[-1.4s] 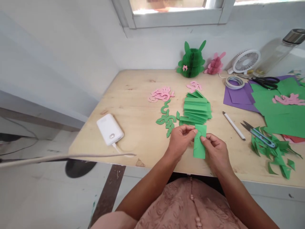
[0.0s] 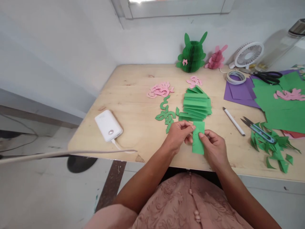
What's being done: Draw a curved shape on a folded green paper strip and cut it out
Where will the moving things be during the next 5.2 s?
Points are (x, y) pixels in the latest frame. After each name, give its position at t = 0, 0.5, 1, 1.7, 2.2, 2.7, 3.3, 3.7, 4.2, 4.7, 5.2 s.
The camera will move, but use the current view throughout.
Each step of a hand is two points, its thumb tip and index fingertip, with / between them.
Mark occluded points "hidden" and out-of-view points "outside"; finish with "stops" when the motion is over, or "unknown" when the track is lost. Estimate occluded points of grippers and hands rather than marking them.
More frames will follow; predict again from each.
left hand: (200, 125)/(194, 129) (196, 131)/(194, 135) (195, 136)/(193, 139) (195, 136)/(193, 139) (195, 134)/(193, 138) (195, 134)/(192, 139) (196, 135)/(194, 138) (194, 135)/(194, 138) (194, 135)/(194, 138) (196, 135)/(194, 138) (196, 134)/(194, 135)

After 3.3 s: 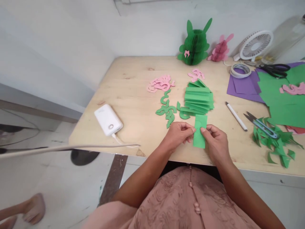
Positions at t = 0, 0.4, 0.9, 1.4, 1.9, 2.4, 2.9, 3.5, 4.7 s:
left hand: (197, 130)/(195, 133) (196, 130)/(195, 133) (196, 130)/(195, 134) (197, 130)/(195, 133) (197, 129)/(195, 130) (202, 121)/(197, 124) (203, 121)/(196, 124) (200, 124)/(195, 125) (194, 140)/(199, 139)

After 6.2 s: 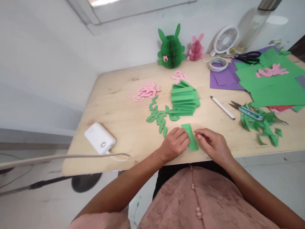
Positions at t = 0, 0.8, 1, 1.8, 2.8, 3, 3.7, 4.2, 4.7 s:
left hand: (190, 140)/(187, 141) (191, 142)/(188, 142) (189, 145)/(188, 142) (184, 143)/(186, 134) stops
right hand: (199, 136)/(194, 134) (198, 137)/(189, 128) (197, 137)/(188, 128) (195, 138)/(187, 130) (194, 138)/(189, 132) (194, 138)/(189, 132) (193, 139)/(189, 134) (191, 141)/(187, 135) (191, 141)/(187, 136)

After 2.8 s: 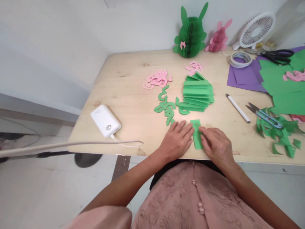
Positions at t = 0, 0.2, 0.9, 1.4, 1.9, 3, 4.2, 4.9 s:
white pen: (238, 108) (238, 108) (238, 108) (238, 108) (238, 108) (238, 108) (237, 109) (251, 103)
right hand: (203, 136)/(199, 129) (203, 136)/(199, 129) (202, 137)/(198, 131) (200, 139)/(196, 132) (200, 138)/(195, 132) (212, 132)/(209, 123) (238, 106)/(232, 108) (229, 107)/(230, 106)

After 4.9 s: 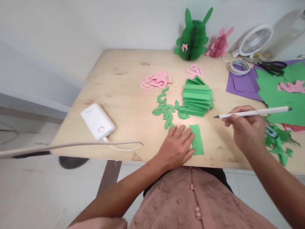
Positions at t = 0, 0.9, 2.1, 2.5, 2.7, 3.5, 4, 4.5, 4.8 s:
white pen: (253, 113) (215, 124) (214, 124) (214, 125) stops
right hand: (230, 115)/(231, 114) (198, 126)/(198, 127) stops

